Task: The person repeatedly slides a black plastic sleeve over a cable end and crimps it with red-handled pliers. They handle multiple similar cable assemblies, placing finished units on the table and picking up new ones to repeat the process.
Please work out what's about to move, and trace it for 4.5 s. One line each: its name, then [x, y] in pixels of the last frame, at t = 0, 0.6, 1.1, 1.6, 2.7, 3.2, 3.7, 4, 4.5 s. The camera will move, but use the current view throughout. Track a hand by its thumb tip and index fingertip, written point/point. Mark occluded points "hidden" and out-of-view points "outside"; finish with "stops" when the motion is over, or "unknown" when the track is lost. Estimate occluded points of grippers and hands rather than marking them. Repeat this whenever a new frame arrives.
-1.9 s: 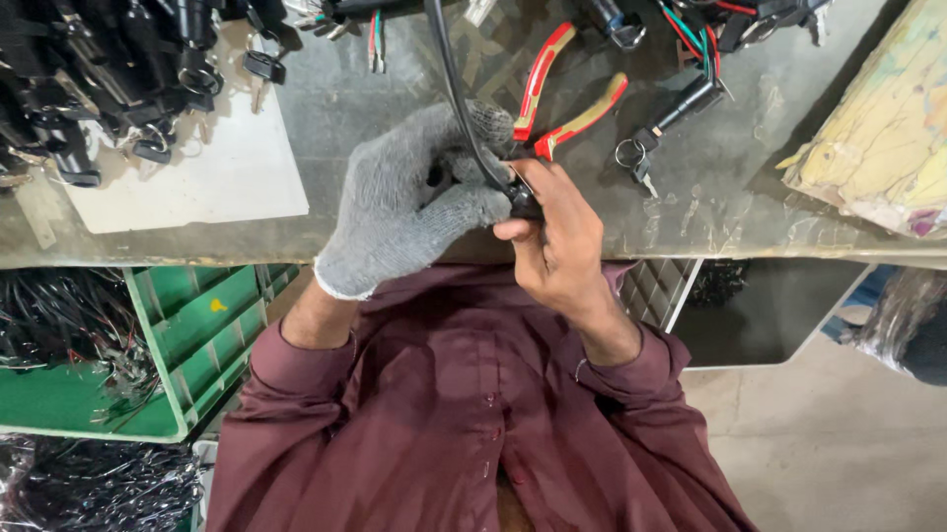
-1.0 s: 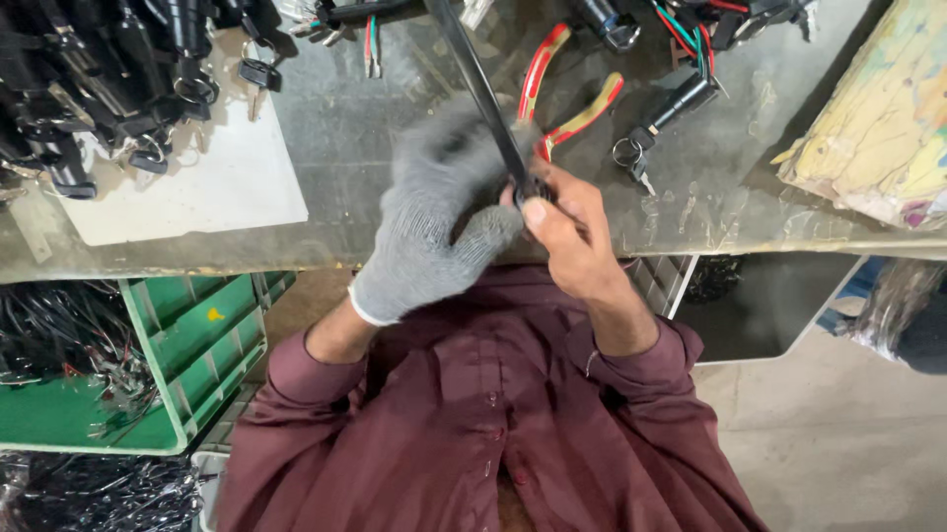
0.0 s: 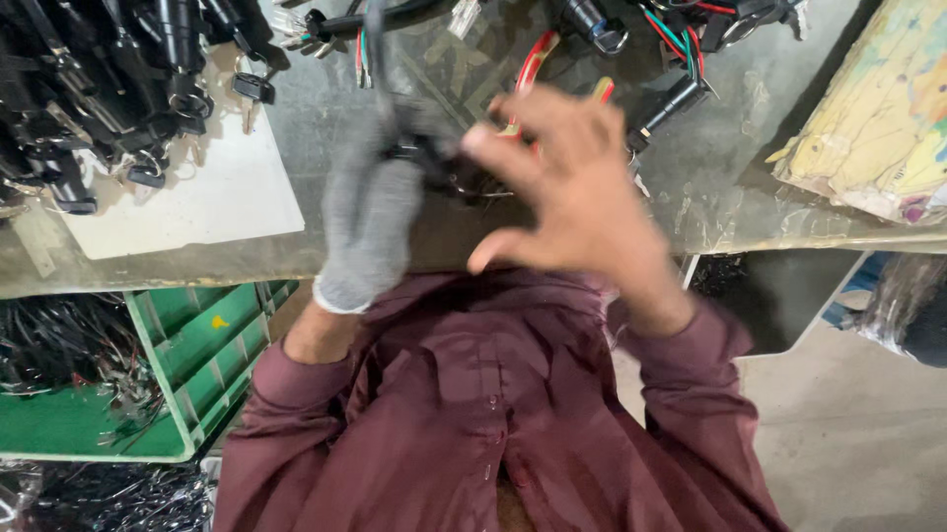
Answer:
red and yellow pliers: [533, 71] [570, 192] [524, 218] [520, 220] [519, 230] [525, 156] stops
black key switch with sleeved cable: [411, 151] [464, 218] [474, 238] [471, 222] [475, 242] hidden hidden hidden hidden
black key switch with sleeved cable: hidden hidden hidden hidden hidden hidden hidden [673, 51] [660, 72]
left hand: [412, 174]/[430, 121] [483, 269]/[474, 188] [487, 275]/[478, 160] [483, 239]/[457, 159] [476, 272]/[468, 176] [255, 110]/[102, 25] [533, 174]/[503, 71] [626, 114]/outside [468, 71]/outside
right hand: [465, 258]/[476, 119] [515, 191]/[513, 160] [475, 200]/[524, 188] [509, 212]/[534, 190] [476, 212]/[502, 185] unknown

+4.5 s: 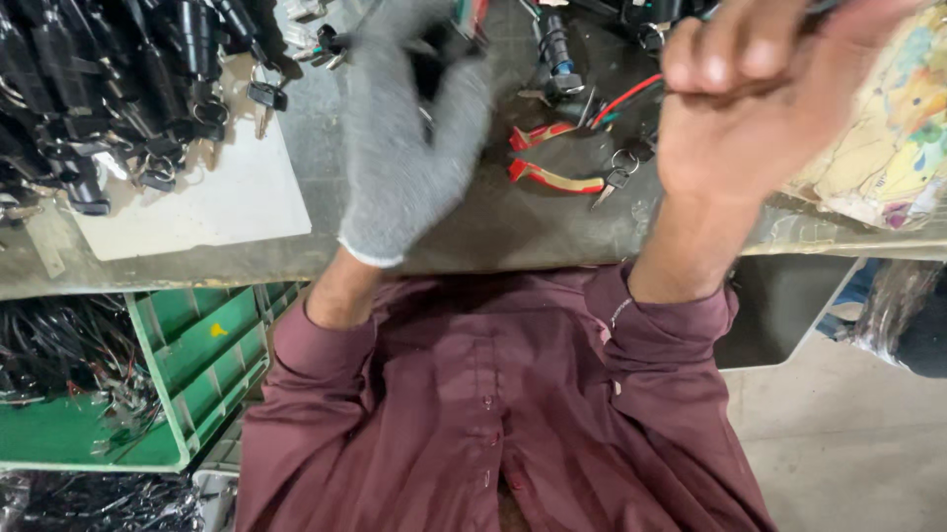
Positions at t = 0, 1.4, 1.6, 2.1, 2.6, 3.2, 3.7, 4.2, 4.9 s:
black key switch with sleeved cable: [651, 86] [549, 297] [577, 297] [472, 196] [489, 208] [499, 199] [482, 216] [498, 199] [474, 249]
left hand: [472, 79]/[433, 9] [547, 325]/[536, 229] [588, 332]/[577, 250] [464, 214]/[496, 192] [466, 217]/[466, 180] [493, 222]/[473, 161] [476, 222]/[468, 193] [476, 226]/[442, 161] [479, 271]/[489, 246]
right hand: [917, 41]/[817, 54] [602, 330]/[557, 306] outside/[778, 328] [538, 213]/[538, 112] [544, 225]/[511, 194] [519, 222]/[497, 192] [487, 227]/[494, 186] [501, 226]/[491, 212] [486, 271]/[455, 260]

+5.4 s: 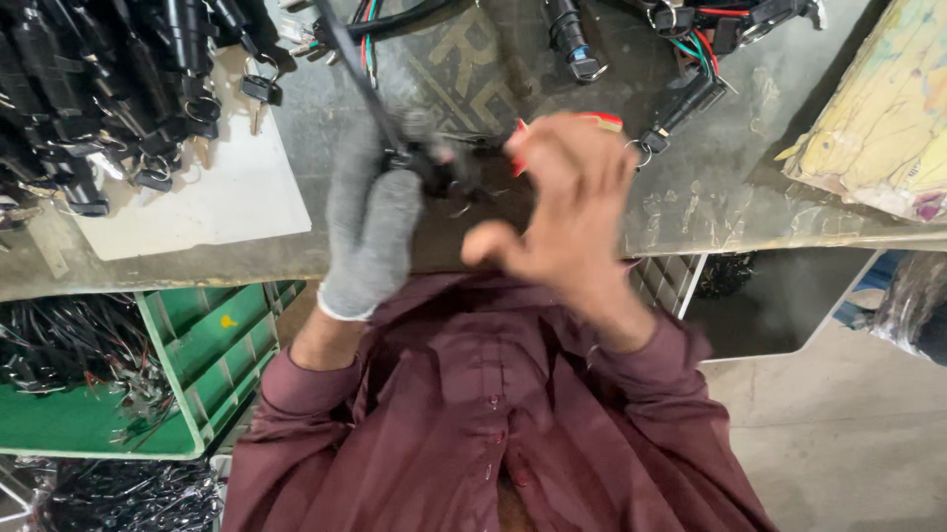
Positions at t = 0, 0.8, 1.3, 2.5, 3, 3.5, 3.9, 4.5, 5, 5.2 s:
red and yellow pliers: [521, 145] [526, 209] [514, 210] [534, 231] [518, 140] stops
black key switch with sleeved cable: [411, 157] [479, 229] [464, 227] [483, 257] hidden hidden hidden hidden hidden hidden
black key switch with sleeved cable: hidden hidden hidden hidden hidden hidden [613, 150] [425, 252] [408, 252] [397, 252]
left hand: [419, 184]/[426, 125] [455, 237]/[458, 156] [485, 248]/[444, 160] [491, 297]/[491, 204] [159, 128]/[59, 53] [484, 168]/[458, 74] [464, 189]/[475, 154] [374, 260]/[427, 222] [360, 264]/[413, 223] [356, 261]/[418, 230]
right hand: [461, 228]/[510, 135] [494, 196]/[526, 178] [503, 214]/[519, 186] [471, 219]/[506, 193] [527, 126]/[561, 65] unknown

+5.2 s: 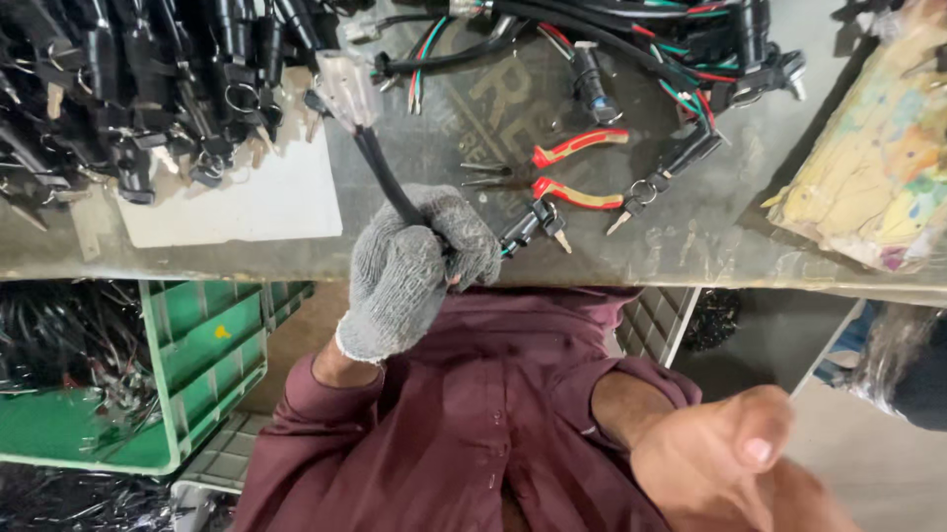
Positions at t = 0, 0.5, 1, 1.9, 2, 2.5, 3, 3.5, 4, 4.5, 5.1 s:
red and yellow pliers: [547, 171] [547, 171] [547, 171] [547, 171] [547, 171] [547, 171] [547, 171] [547, 171] [552, 178] [567, 171] [542, 157]
black key switch with sleeved cable: [447, 248] [597, 362] [486, 234] [520, 220] [525, 218] [532, 205] [508, 249] [523, 198] [485, 199] [494, 234] [497, 202]
left hand: [417, 250]/[462, 234] [605, 383]/[614, 357] [514, 253]/[540, 224] [520, 229]/[503, 204] [527, 229]/[509, 201] [523, 226]/[511, 172] [516, 273]/[532, 238] [515, 229]/[528, 185] [480, 219]/[499, 190] [518, 277]/[522, 159] [500, 231]/[490, 177]
right hand: [747, 470]/[759, 484] [842, 381]/[758, 378] [733, 234]/[769, 142] [529, 232]/[528, 193] [527, 236]/[532, 196] [534, 225]/[525, 206] [527, 266]/[499, 243] [530, 226]/[537, 185] [529, 202]/[566, 156] [535, 215]/[586, 165] [520, 211]/[526, 192]

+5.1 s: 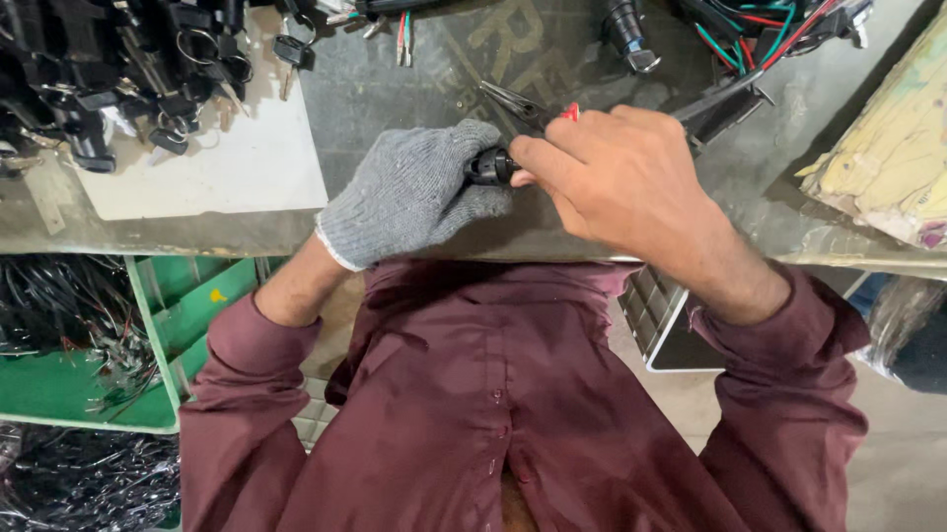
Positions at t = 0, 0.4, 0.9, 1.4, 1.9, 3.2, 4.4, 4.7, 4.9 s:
red and yellow pliers: [555, 118] [555, 118] [555, 118] [560, 193] [539, 192] [549, 219] [545, 137] stops
black key switch with sleeved cable: [499, 167] [507, 166] [417, 162] [480, 201] [476, 222] [489, 249] hidden hidden hidden
black key switch with sleeved cable: [731, 114] [731, 114] [731, 114] [731, 114] [731, 114] [731, 114] [761, 108] [697, 222] [505, 335]
left hand: [502, 199]/[491, 137] [515, 199]/[492, 148] [402, 173]/[429, 156] [456, 202]/[486, 142] [488, 268]/[487, 152] [494, 291]/[519, 185] [604, 238]/[606, 127] [550, 199]/[560, 185] [549, 205]/[571, 178]
right hand: [524, 178]/[532, 156] [533, 173]/[537, 165] [533, 152]/[598, 87] [533, 190]/[538, 161] [494, 186]/[532, 170] [497, 202]/[530, 183] [825, 104]/[762, 94] [717, 216]/[670, 223] [498, 328]/[480, 306]

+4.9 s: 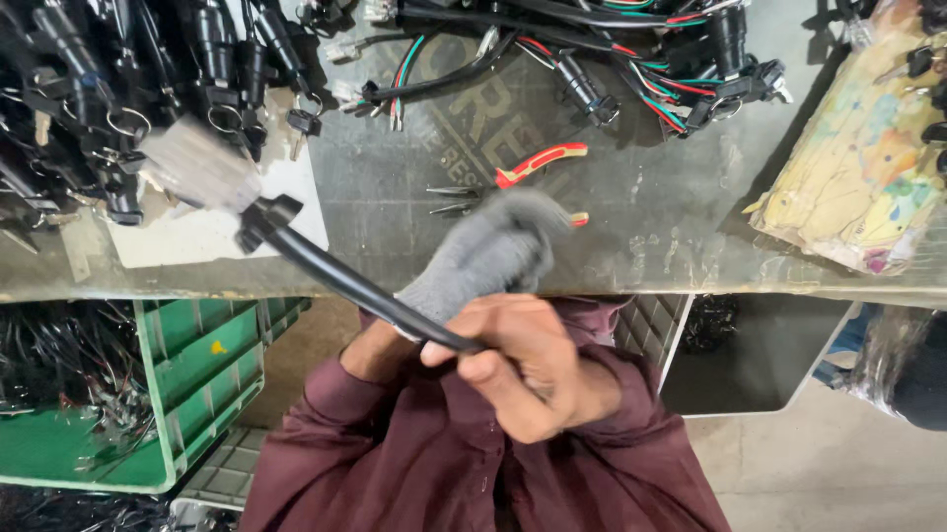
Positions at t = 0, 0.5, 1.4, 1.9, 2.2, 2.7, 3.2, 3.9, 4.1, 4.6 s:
black key switch with sleeved cable: [481, 347] [475, 245] [464, 241] [587, 354] [562, 307] [481, 209] [500, 226] [503, 231] [499, 239] [487, 213]
left hand: [522, 244]/[540, 221] [399, 229]/[391, 185] [391, 216]/[409, 223] [559, 374]/[560, 355] [538, 312]/[540, 279] [468, 211]/[440, 173] [493, 243]/[475, 220] [500, 253]/[504, 204] [496, 275]/[503, 232] [474, 232]/[484, 194]
right hand: [473, 339]/[458, 322] [477, 265]/[474, 247] [458, 259]/[476, 261] [716, 388]/[654, 331] [857, 305]/[832, 339] [486, 242]/[496, 206] [507, 234]/[503, 197] [502, 240]/[486, 222] [495, 270]/[484, 243] [491, 240]/[500, 189]

